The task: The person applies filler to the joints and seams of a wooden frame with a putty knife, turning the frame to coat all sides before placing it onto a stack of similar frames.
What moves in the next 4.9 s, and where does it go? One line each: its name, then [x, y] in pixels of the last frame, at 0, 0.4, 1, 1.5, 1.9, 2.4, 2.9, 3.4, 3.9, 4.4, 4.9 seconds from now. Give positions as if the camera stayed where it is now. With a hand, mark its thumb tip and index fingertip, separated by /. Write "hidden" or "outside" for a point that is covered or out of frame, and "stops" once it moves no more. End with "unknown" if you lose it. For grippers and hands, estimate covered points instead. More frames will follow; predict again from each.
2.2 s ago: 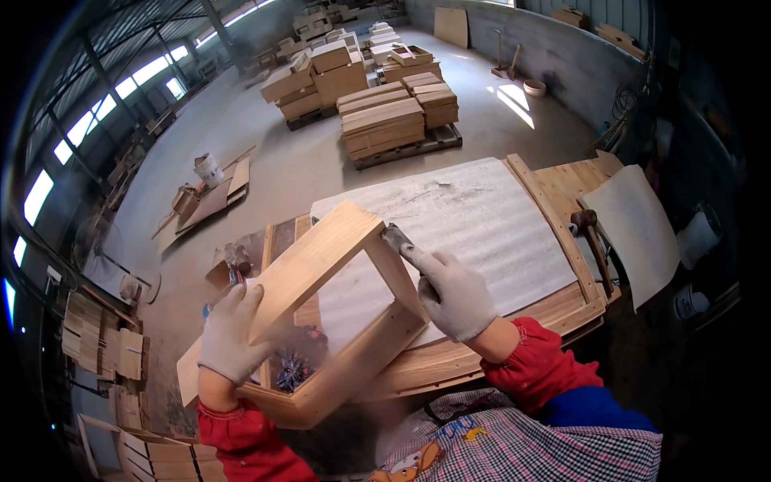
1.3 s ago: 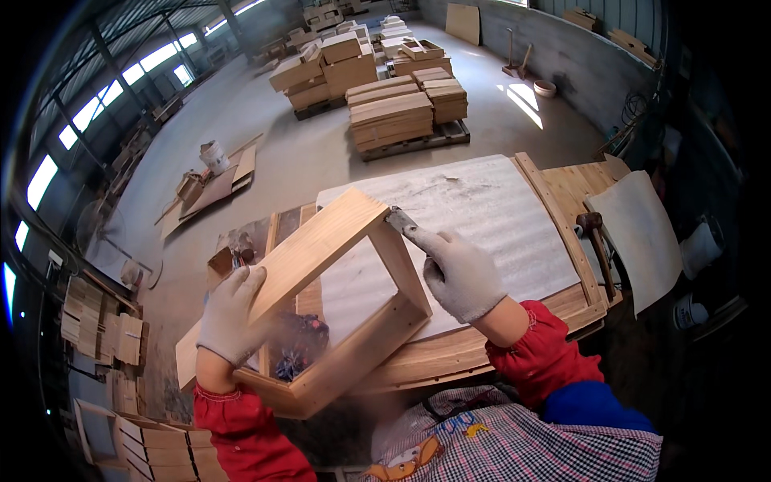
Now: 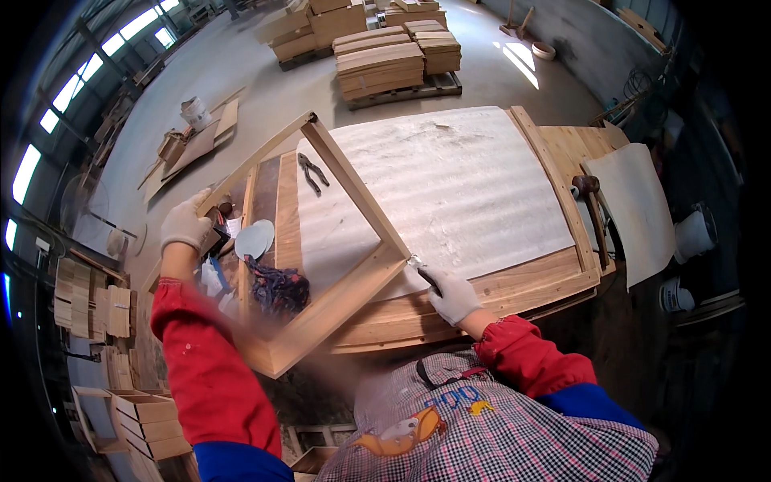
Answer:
rectangular wooden frame: [289, 247] [289, 246] [291, 249] [275, 255] [247, 279] [235, 283] [232, 285] [234, 286] [235, 284] [232, 285] [242, 286]
metal putty knife: [425, 275] [425, 273] [433, 267] [445, 275] [359, 311] [179, 321] [175, 318] [173, 319] [173, 309] [171, 316] [282, 388]
left hand: [205, 214]/[207, 190] [206, 213]/[208, 191] [213, 208]/[213, 187] [207, 220]/[208, 206] [173, 251]/[187, 239] [187, 239]/[202, 228] [188, 238]/[204, 227] [188, 238]/[204, 225] [189, 237]/[205, 224] [186, 239]/[203, 226] [181, 225]/[197, 214]
right hand: [433, 288]/[424, 268] [434, 286]/[425, 270] [441, 281]/[432, 266] [452, 285]/[442, 271] [363, 330]/[355, 303] [206, 356]/[178, 323] [199, 351]/[176, 322] [198, 351]/[177, 324] [199, 344]/[177, 318] [193, 347]/[174, 320] [292, 402]/[283, 382]

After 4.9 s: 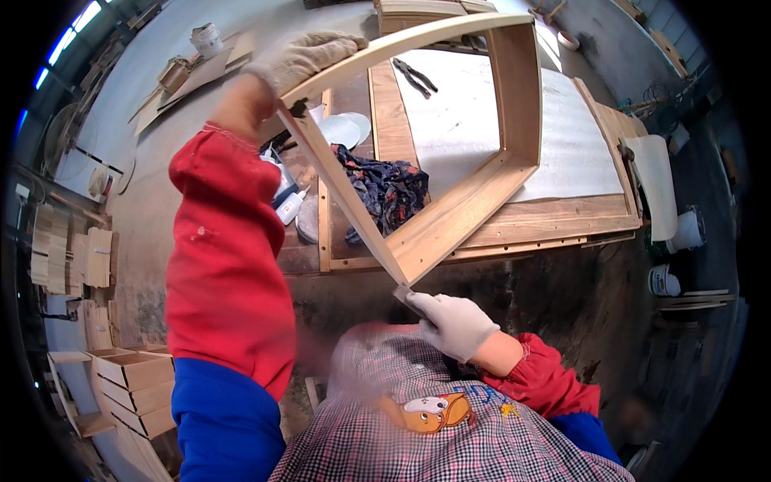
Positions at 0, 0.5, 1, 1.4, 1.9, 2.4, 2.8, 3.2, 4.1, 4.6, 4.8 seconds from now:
rectangular wooden frame: [416, 145] [411, 145] [410, 144] [414, 140] [452, 132] [471, 165] [434, 101] [514, 77] [501, 46] stops
metal putty knife: [412, 302] [408, 300] [409, 302] [412, 297] [435, 290] [530, 230] [546, 200] [548, 198] [555, 199] [555, 209] [553, 194]
left hand: [354, 44]/[365, 46] [316, 66]/[332, 44] [308, 55]/[321, 42] [322, 54]/[330, 44] [314, 45]/[306, 20] [298, 220]/[307, 192] [337, 228]/[321, 182] [501, 68]/[477, 60] outside stops
right hand: [427, 318]/[415, 293] [418, 318]/[411, 297] [420, 321]/[413, 302] [428, 327]/[417, 301] [452, 312]/[440, 288] [529, 247]/[528, 222] [549, 214]/[542, 191] [555, 213]/[545, 190] [571, 239]/[563, 192] [574, 239]/[561, 200] [573, 234]/[561, 193]

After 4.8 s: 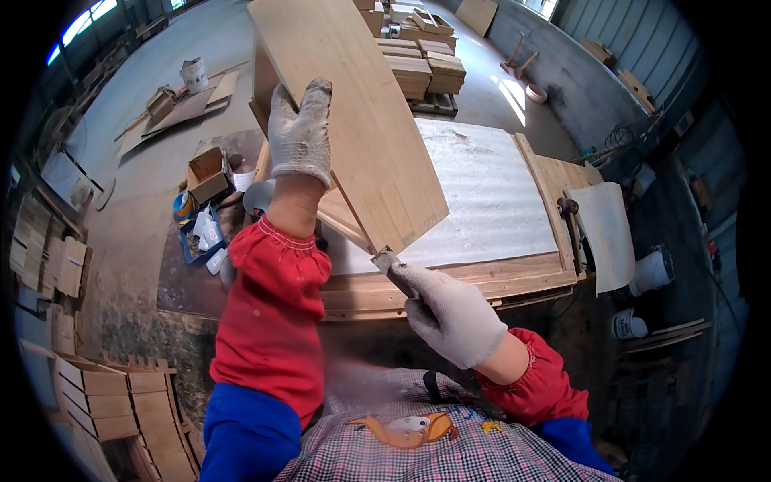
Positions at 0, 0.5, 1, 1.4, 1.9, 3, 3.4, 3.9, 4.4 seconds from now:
rectangular wooden frame: [352, 128] [348, 133] [347, 132] [346, 130] [342, 131] [346, 138] stops
metal putty knife: [395, 271] [401, 290] [404, 271] [408, 267] [405, 276] [383, 282] [390, 279] [391, 274] [402, 270]
left hand: [321, 80]/[314, 75] [313, 80]/[308, 75] [311, 79]/[306, 71] [311, 77]/[306, 69] [306, 77]/[300, 69] [310, 84]/[299, 75] [306, 82]/[297, 69] stops
right hand: [419, 309]/[403, 270] [423, 320]/[408, 284] [418, 307]/[409, 269] [422, 298]/[414, 264] [428, 305]/[415, 272] [409, 318]/[389, 280] [415, 316]/[394, 280] [414, 312]/[399, 276] [418, 304]/[406, 266]

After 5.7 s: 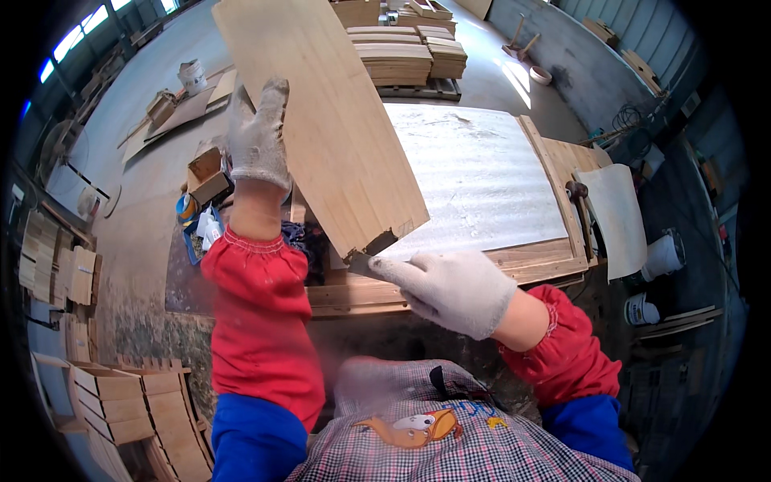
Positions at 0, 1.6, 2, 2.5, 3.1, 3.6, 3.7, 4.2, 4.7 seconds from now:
metal putty knife: [371, 268] [415, 243] [412, 247] [400, 264] [428, 241] [442, 236] [428, 236] [432, 235] [418, 245]
left hand: [278, 77]/[270, 65] [269, 82]/[264, 72] [269, 81]/[263, 68] [267, 79]/[262, 68] [261, 85]/[259, 72] stops
right hand: [416, 289]/[388, 264] [433, 281]/[421, 239] [428, 282]/[420, 248] [420, 298]/[406, 264] [464, 268]/[440, 238] [467, 264]/[450, 233] [453, 272]/[439, 238] [452, 267]/[438, 234] [440, 279]/[428, 248]

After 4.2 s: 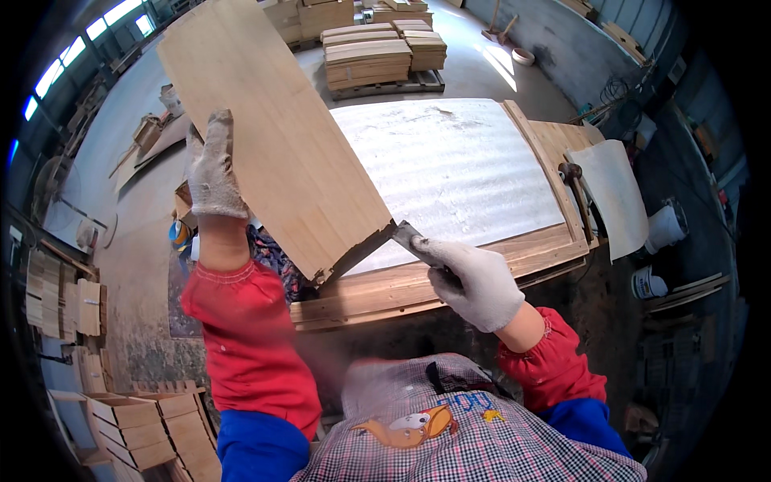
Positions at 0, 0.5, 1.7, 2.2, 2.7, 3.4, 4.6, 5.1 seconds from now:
rectangular wooden frame: [279, 145] [281, 146] [277, 151] [279, 147] [307, 192] [310, 188] [323, 187] [322, 189]
metal putty knife: [414, 242] [401, 254] [368, 283] [420, 244] [388, 213] [290, 220] [302, 216] [369, 184]
left hand: [218, 110]/[221, 98] [222, 111]/[218, 99] [222, 117]/[223, 103] [235, 122]/[236, 108] [307, 233]/[312, 211] [334, 272]/[346, 252] [356, 281]/[359, 257] [350, 275]/[355, 252]
right hand: [439, 273]/[421, 241] [428, 286]/[412, 256] [419, 303]/[388, 279] [457, 267]/[431, 239] [428, 259]/[392, 203] [338, 287]/[295, 216] [388, 269]/[328, 208] [425, 252]/[381, 178]

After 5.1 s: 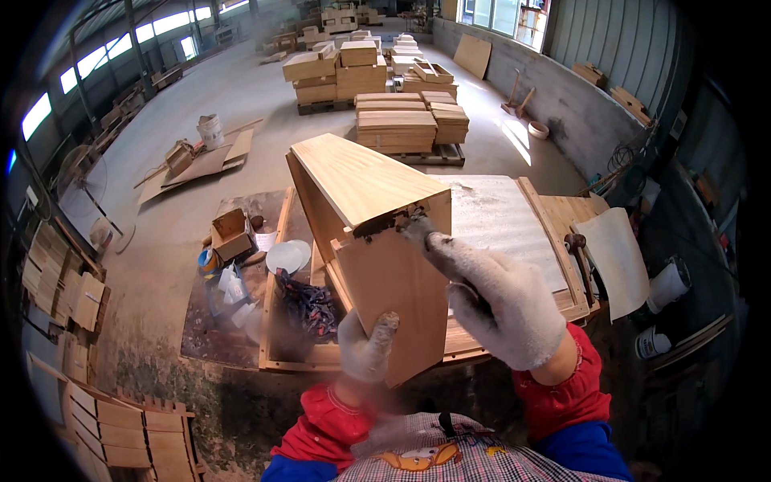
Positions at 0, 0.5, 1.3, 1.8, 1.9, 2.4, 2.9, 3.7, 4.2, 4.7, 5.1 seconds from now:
metal putty knife: [429, 241] [386, 256] [407, 232] [377, 249] [418, 231] [370, 260] [416, 237] [431, 203] [447, 219] [395, 260] [393, 264]
left hand: [393, 314]/[394, 298] [386, 313]/[390, 297] [385, 321]/[387, 301] [385, 324]/[390, 304] [384, 323]/[387, 303] [384, 326]/[390, 306] [378, 319]/[381, 299] [383, 321]/[384, 300] [378, 327]/[379, 301] [377, 326]/[379, 303] [374, 322]/[378, 300]
right hand: [460, 292]/[440, 237] [409, 308]/[394, 255] [449, 277]/[425, 230] [447, 289]/[410, 250] [472, 269]/[438, 230] [436, 304]/[402, 264] [469, 283]/[441, 238] [448, 256]/[438, 209] [489, 252]/[461, 217] [413, 311]/[404, 262] [411, 308]/[399, 262]

